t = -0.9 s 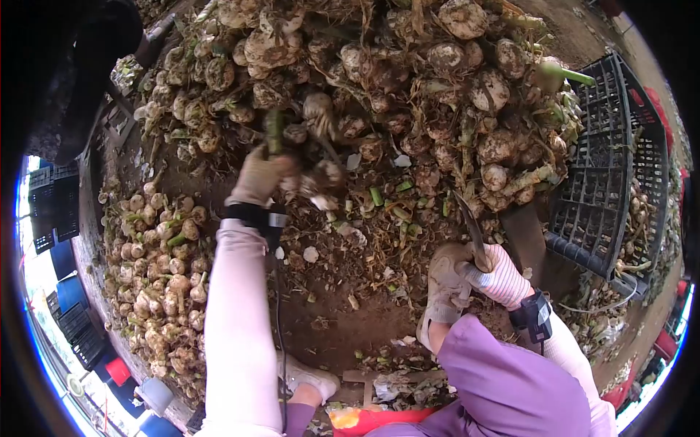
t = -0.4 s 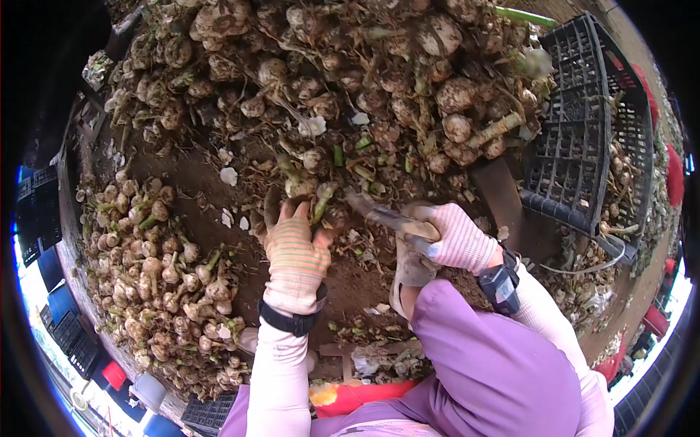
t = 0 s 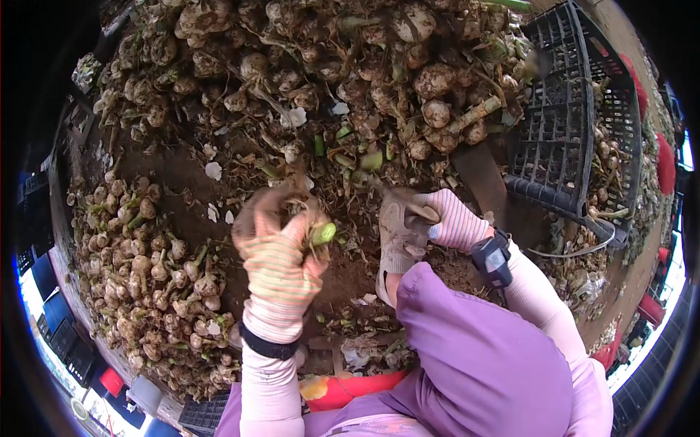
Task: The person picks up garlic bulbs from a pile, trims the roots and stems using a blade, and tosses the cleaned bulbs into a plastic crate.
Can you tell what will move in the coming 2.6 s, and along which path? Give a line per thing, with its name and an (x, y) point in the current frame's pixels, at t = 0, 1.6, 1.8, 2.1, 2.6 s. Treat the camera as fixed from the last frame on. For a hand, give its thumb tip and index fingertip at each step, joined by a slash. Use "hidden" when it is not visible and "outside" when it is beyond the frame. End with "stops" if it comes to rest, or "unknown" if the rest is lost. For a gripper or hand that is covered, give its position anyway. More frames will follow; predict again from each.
curved knife with wooden handle: (396, 198) (363, 278) (385, 210) (327, 272) (383, 191)
garlic bulb with green stem: (297, 219) (347, 252) (351, 296) (306, 251) (139, 337)
left hand: (318, 240)/(318, 209) (340, 265)/(365, 249) (305, 256)/(346, 258) (345, 274)/(301, 236) (135, 332)/(127, 321)
right hand: (409, 228)/(405, 216) (395, 247)/(385, 226) (416, 227)/(402, 212) (381, 258)/(370, 240) (393, 222)/(393, 211)

